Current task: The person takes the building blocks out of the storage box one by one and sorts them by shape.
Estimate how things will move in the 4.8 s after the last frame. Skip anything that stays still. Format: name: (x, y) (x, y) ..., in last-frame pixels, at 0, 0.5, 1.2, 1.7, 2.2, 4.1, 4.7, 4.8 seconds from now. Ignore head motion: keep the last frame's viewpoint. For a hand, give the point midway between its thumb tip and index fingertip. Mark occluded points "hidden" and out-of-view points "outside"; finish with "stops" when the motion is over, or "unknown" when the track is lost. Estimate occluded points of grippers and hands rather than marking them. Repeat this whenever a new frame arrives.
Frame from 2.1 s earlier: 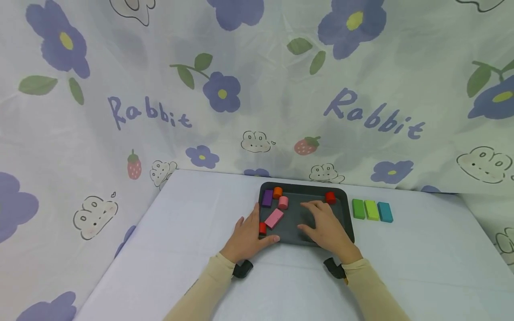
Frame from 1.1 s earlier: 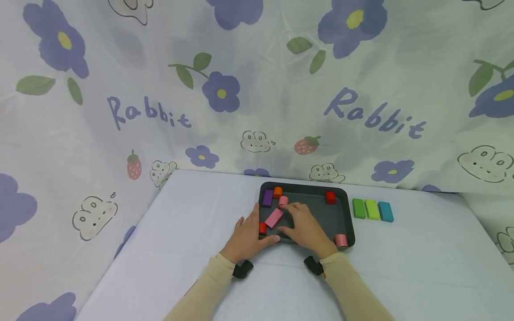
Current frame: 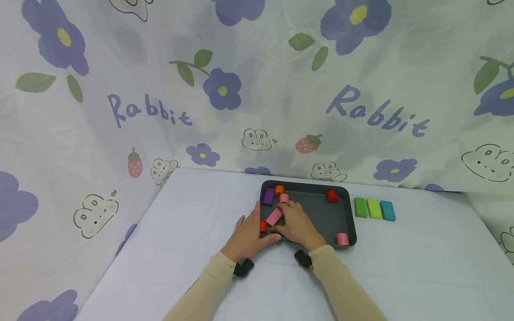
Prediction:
pink rectangular block: (275, 217) (274, 217) (278, 217) (284, 218) (294, 219) (347, 213) (368, 213) (371, 213)
right hand: (267, 218) (265, 218) (269, 218) (274, 219) (283, 219) (339, 213) (360, 214) (364, 214)

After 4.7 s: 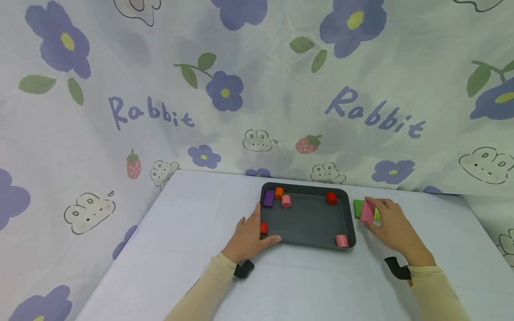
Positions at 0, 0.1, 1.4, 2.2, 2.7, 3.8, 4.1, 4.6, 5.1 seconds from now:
pink rectangular block: (368, 211) (371, 211) (398, 203) (399, 207) (400, 212) stops
right hand: (360, 213) (364, 213) (392, 207) (395, 211) (396, 216) (367, 207) (355, 206) (333, 207) (312, 205)

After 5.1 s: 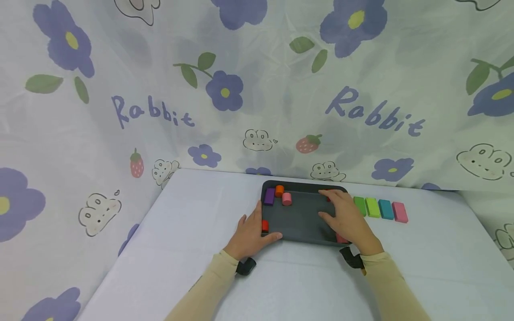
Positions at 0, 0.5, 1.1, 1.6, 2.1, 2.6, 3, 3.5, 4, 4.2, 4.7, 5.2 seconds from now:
purple rectangular block: (270, 196) (270, 196) (270, 196) (270, 196) (270, 196) (269, 196) (269, 197) (268, 202) (269, 199) (271, 198) (277, 198) (286, 200)
right hand: (312, 204) (298, 193) (282, 187) (271, 188) (262, 192) (260, 194) (260, 198) (259, 203) (260, 201) (261, 200) (267, 200) (277, 202)

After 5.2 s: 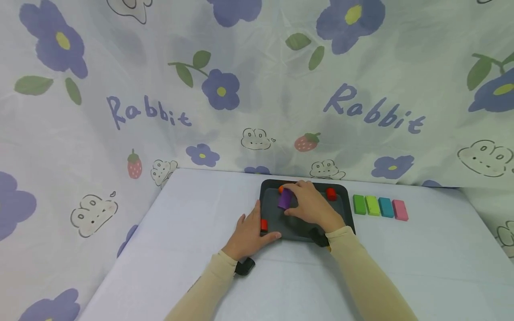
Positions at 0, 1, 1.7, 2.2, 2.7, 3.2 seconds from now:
purple rectangular block: (285, 199) (319, 206) (343, 207) (360, 207) (380, 209) (396, 210)
right hand: (276, 201) (311, 207) (335, 208) (352, 210) (374, 212) (389, 212)

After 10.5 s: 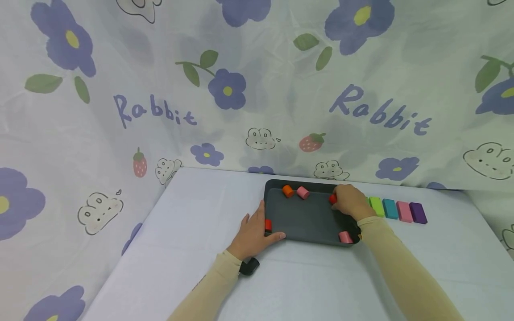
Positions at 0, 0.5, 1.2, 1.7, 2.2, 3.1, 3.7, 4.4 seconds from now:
red cube block: (333, 199) (335, 197) (344, 196) (356, 201) (366, 205) (369, 214) (365, 217) (366, 219)
right hand: (326, 204) (327, 200) (333, 198) (347, 202) (357, 207) (361, 217) (358, 220) (358, 221)

